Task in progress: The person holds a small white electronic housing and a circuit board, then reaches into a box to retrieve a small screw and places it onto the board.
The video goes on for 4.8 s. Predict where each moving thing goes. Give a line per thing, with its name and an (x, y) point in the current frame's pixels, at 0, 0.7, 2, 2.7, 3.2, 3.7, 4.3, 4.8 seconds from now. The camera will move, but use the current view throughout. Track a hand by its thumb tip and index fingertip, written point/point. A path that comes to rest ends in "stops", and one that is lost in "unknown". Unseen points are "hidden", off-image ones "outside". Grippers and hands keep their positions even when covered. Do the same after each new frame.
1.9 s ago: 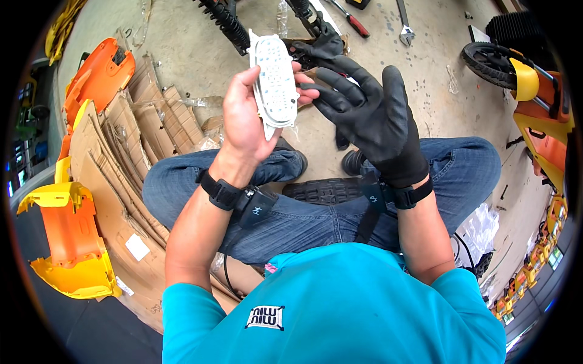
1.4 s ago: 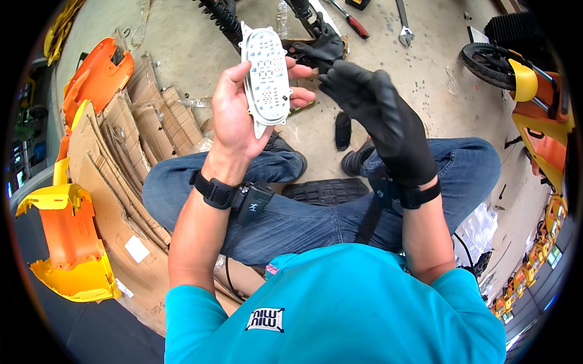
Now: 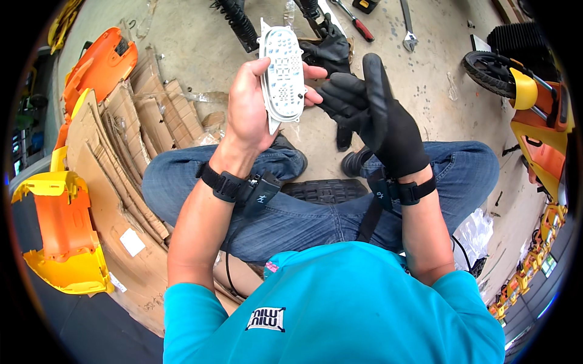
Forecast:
white plastic housing: (280, 77) (262, 73) (253, 70) (267, 73) (249, 69) (258, 72) (234, 65) (218, 63)
oval white circuit board: (283, 73) (264, 68) (255, 64) (269, 66) (251, 63) (259, 65) (237, 59) (221, 56)
black work glove: (381, 118) (365, 123) (367, 134) (351, 113) (345, 127) (352, 138) (302, 74) (338, 51)
left hand: (263, 57)/(310, 62) (243, 57)/(283, 53) (230, 52)/(275, 49) (244, 55)/(286, 48) (226, 54)/(261, 45) (233, 54)/(270, 43) (214, 50)/(250, 31) (196, 51)/(241, 34)
right hand: (361, 97)/(351, 65) (354, 113)/(349, 60) (364, 129)/(346, 85) (365, 59)/(319, 38) (343, 150)/(347, 109) (401, 186)/(383, 156) (310, 100)/(319, 64) (349, 74)/(346, 67)

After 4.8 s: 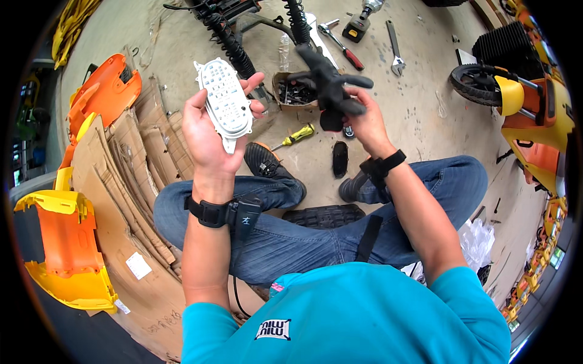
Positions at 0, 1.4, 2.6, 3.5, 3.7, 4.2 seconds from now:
white plastic housing: (225, 102) (267, 103) (266, 115) (295, 117) (299, 117) (316, 123)
oval white circuit board: (227, 96) (274, 101) (278, 97) (307, 110) (312, 112) (342, 121)
black work glove: (330, 85) (338, 73) stops
left hand: (204, 90)/(244, 76) (257, 91)/(286, 91) (257, 88)/(285, 85) (303, 106)/(316, 104) (312, 114)/(319, 108) (308, 105)/(335, 113)
right hand: (341, 106)/(339, 98) (295, 125)/(302, 125) (352, 150)/(356, 152) (313, 133)/(321, 105) (312, 132)/(319, 112) (349, 132)/(337, 116)

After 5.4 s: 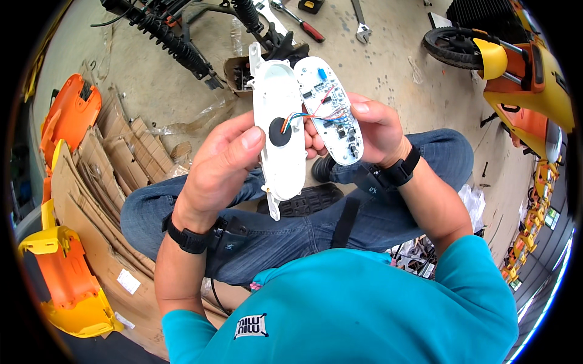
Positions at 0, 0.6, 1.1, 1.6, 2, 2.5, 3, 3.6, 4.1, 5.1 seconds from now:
white plastic housing: (279, 130) (281, 131) (282, 131) (281, 128) (281, 126) (281, 122) (280, 131) (294, 138) (294, 129) (284, 115)
oval white circuit board: (329, 110) (328, 112) (328, 112) (327, 112) (327, 109) (332, 103) (332, 103) (343, 108) (340, 103) (318, 99)
right hand: (364, 103)/(302, 108) (359, 102)/(304, 113) (359, 101)/(305, 112) (356, 99)/(305, 112) (358, 98)/(307, 108) (366, 105)/(308, 97) (367, 107)/(312, 98) (378, 128)/(317, 95) (372, 123)/(318, 91) (338, 113)/(308, 88)

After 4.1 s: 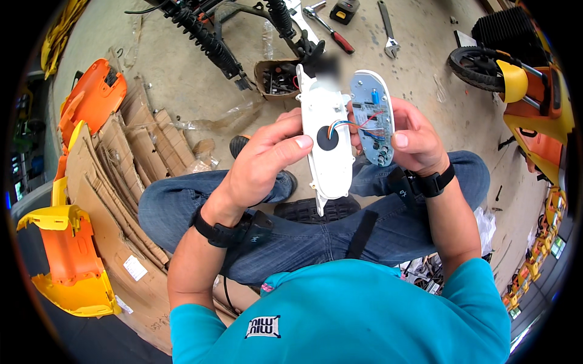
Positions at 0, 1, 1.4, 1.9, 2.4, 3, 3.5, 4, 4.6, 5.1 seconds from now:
white plastic housing: (327, 139) (317, 124) (321, 132) (327, 112) (346, 124) (341, 123) (342, 137) (355, 195) (366, 204) (368, 198)
oval white circuit board: (373, 118) (351, 112) (321, 113) (328, 164) (347, 100) (371, 97) (374, 102) (355, 143) (342, 169) (336, 191)
left hand: (307, 142)/(328, 119) (301, 125)/(316, 106) (299, 109)/(323, 99) (302, 112)/(329, 106) (313, 107)/(343, 100) (301, 102)/(319, 102) (265, 80)/(283, 87) (318, 80)/(328, 126) (330, 147)/(331, 154) (343, 190)/(332, 186)
right hand: (402, 141)/(351, 104) (370, 128)/(342, 100) (339, 138)/(332, 104) (345, 179)/(342, 130) (368, 117)/(365, 90) (398, 90)/(368, 93) (403, 92)/(367, 99) (376, 113)/(346, 119) (355, 153)/(339, 143) (345, 166)/(333, 132)

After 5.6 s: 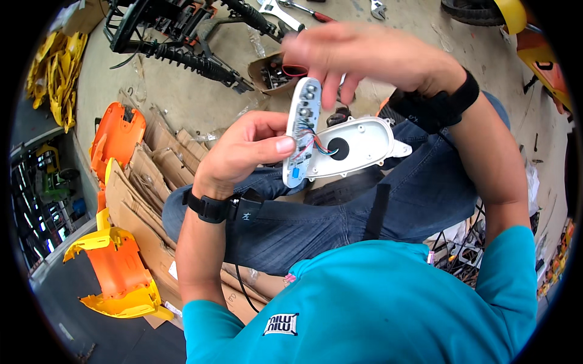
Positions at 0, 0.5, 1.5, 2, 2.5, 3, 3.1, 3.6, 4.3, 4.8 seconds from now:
white plastic housing: (346, 148) (319, 97) (317, 70) (315, 70) (248, 174) (197, 182) (201, 184) (214, 170) (232, 183) (250, 177)
oval white circuit board: (302, 133) (250, 111) (256, 109) (256, 105) (244, 93) (246, 104) (256, 110) (287, 116) (307, 115) (311, 129)
left hand: (293, 142)/(310, 137) (211, 127)/(268, 95) (226, 124)/(280, 95) (238, 124)/(279, 95) (242, 114)/(273, 86) (228, 127)/(271, 106) (233, 131)/(280, 114) (247, 153)/(315, 136) (303, 172)/(313, 140) (260, 178)/(305, 135)
right hand: (296, 59)/(306, 69) (323, 166)/(275, 90) (326, 91)/(302, 86) (330, 89)/(302, 79) (322, 141)/(277, 111) (293, 225)/(251, 180) (295, 235)/(250, 185) (289, 252)/(268, 179) (295, 249)/(274, 168) (316, 249)/(293, 168)

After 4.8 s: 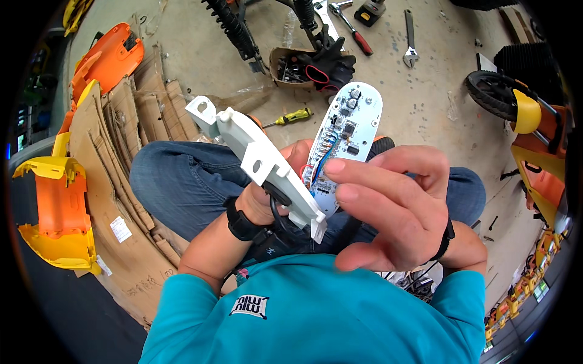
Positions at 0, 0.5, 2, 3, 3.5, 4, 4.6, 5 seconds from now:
white plastic housing: (262, 166) (271, 151) (271, 157) (261, 154) (268, 160) (272, 161) (271, 161) (265, 156)
oval white circuit board: (343, 146) (342, 145) (328, 159) (321, 168) (323, 166) (326, 165) (323, 166) (321, 166)
left hand: (282, 174)/(326, 146) (290, 129)/(360, 137) (288, 128)/(344, 142) (299, 130)/(350, 144) (283, 123)/(345, 147) (280, 125)/(341, 144) (281, 124)/(339, 141) (290, 126)/(345, 143)
right hand: (336, 263)/(351, 185) (394, 151)/(397, 128) (349, 178)/(368, 112) (344, 188)/(369, 126) (345, 186)/(365, 126) unknown

